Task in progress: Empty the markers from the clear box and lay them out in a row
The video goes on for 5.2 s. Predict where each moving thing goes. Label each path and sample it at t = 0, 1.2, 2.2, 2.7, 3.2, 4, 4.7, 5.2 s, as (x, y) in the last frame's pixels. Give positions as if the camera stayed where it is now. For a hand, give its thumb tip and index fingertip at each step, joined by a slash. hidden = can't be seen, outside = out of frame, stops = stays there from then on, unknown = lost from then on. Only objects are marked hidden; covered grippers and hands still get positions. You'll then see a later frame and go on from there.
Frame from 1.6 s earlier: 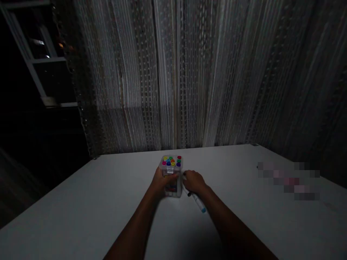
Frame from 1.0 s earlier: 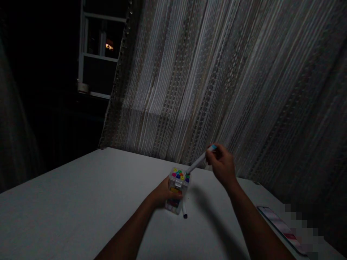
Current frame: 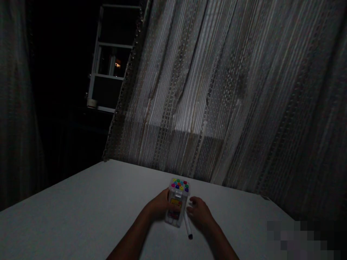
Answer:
clear plastic marker box: (177, 204) (178, 204) (177, 197) (177, 207) (180, 208) (175, 197) (172, 203) (171, 204)
white marker with black cap: (188, 225) (180, 167) hidden hidden hidden hidden hidden hidden
bunch of white markers with colored caps: (178, 198) (178, 200) (179, 197) (181, 208) (185, 209) (187, 203) (189, 207) (188, 209)
left hand: (182, 211)/(181, 195) (180, 214)/(180, 195) (173, 195)/(167, 184) (175, 190)/(166, 181) (181, 199)/(173, 187) (173, 187)/(165, 175) (168, 190)/(164, 186) (166, 189)/(161, 188)
right hand: (190, 205)/(190, 197) (179, 168)/(178, 156) (187, 184)/(188, 182) (198, 194)/(191, 196) (201, 195)/(194, 198) (202, 197)/(197, 201) (203, 198)/(200, 202) (201, 200)/(205, 198)

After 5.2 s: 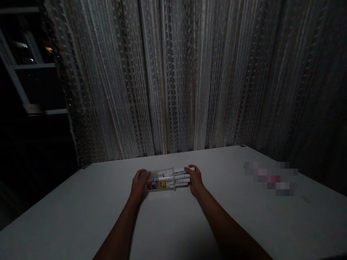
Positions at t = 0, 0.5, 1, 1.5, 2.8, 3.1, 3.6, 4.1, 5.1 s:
clear plastic marker box: (160, 181) (160, 180) (161, 183) (161, 184) (123, 184) (125, 178) stops
white marker with light blue cap: hidden hidden hidden hidden hidden hidden hidden (170, 213) (160, 216)
white marker with black cap: hidden hidden hidden hidden hidden hidden (180, 217) (177, 216) (165, 212)
bunch of white markers with colored caps: (176, 178) (176, 179) (176, 183) (179, 184) (168, 185) (167, 187) (168, 200) (170, 202) (168, 206)
left hand: (149, 171)/(147, 171) (149, 170)/(147, 171) (150, 171)/(148, 172) (150, 171)/(149, 173) (126, 180)/(123, 173) (128, 180)/(123, 173) (175, 206)/(166, 188) (171, 180)/(168, 173) (168, 185)/(169, 177)
right hand: (185, 167)/(189, 165) (181, 187)/(177, 168) (182, 193)/(177, 176) (186, 195)/(180, 179) (177, 198)/(179, 177) (169, 205)/(177, 174) (166, 197)/(174, 185) (176, 177)/(177, 174) (174, 180)/(175, 176)

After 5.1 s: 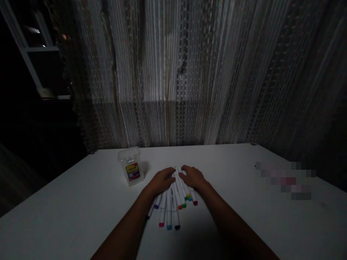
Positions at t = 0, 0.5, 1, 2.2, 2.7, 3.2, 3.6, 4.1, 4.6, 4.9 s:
white marker with light blue cap: (169, 209) (169, 209) (169, 209) (169, 209) (169, 209) (169, 209) (169, 209) (175, 204) (183, 206) (183, 206)
white marker with black cap: (175, 209) (175, 209) (175, 209) (175, 209) (175, 209) (175, 209) (175, 209) (181, 205) (188, 208) (188, 208)
left hand: (175, 178)/(176, 170) (173, 177)/(173, 171) (176, 183)/(175, 174) (175, 180)/(177, 172) (174, 181)/(175, 174) (170, 178)/(172, 171) (168, 176)/(169, 170) (166, 176)/(168, 171) (161, 173)/(163, 170) (162, 175)/(163, 172)
right hand: (180, 174)/(182, 170) (182, 175)/(179, 172) (190, 175)/(186, 169) (190, 173)/(191, 168) (180, 176)/(182, 172) (173, 181)/(175, 175) (180, 177)/(181, 171) (171, 187)/(171, 178) (163, 192)/(159, 186) (163, 197)/(159, 193)

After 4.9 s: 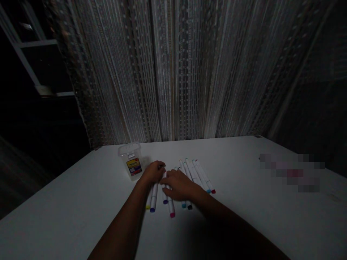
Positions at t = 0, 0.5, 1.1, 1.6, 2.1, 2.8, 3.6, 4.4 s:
white marker with light blue cap: (183, 203) (183, 203) (183, 203) (183, 203) (183, 203) (183, 203) (183, 203) (180, 190)
white marker with black cap: (189, 204) (189, 204) (189, 204) (189, 204) (189, 204) (189, 204) (189, 204) (184, 194)
left hand: (163, 167)/(165, 165) (162, 169)/(163, 164) (166, 164)/(166, 161) (165, 167)/(167, 162) (167, 164)/(168, 163) (171, 168)/(173, 165) (171, 167)/(171, 163) (166, 167)/(169, 164)
right hand: (164, 189)/(161, 185) (171, 180)/(169, 178) (176, 171)/(174, 168) (192, 163)/(194, 162) (192, 160)/(193, 160) (197, 164)/(199, 163) (184, 168)/(186, 163) (176, 176)/(175, 167)

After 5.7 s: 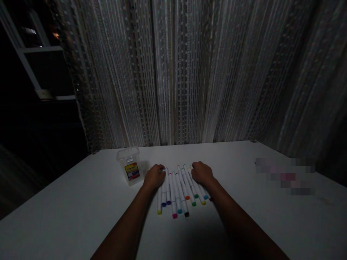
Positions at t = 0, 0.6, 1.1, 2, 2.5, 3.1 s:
left hand: (164, 171)/(164, 168) (168, 172)/(166, 168) (171, 174)/(167, 169) (172, 174)/(167, 169) (171, 172)/(169, 166) (172, 175)/(173, 169)
right hand: (195, 169)/(194, 168) (194, 169)/(194, 168) (194, 169)/(194, 167) (195, 169)/(195, 168) (192, 167)/(191, 164) (185, 172)/(184, 167)

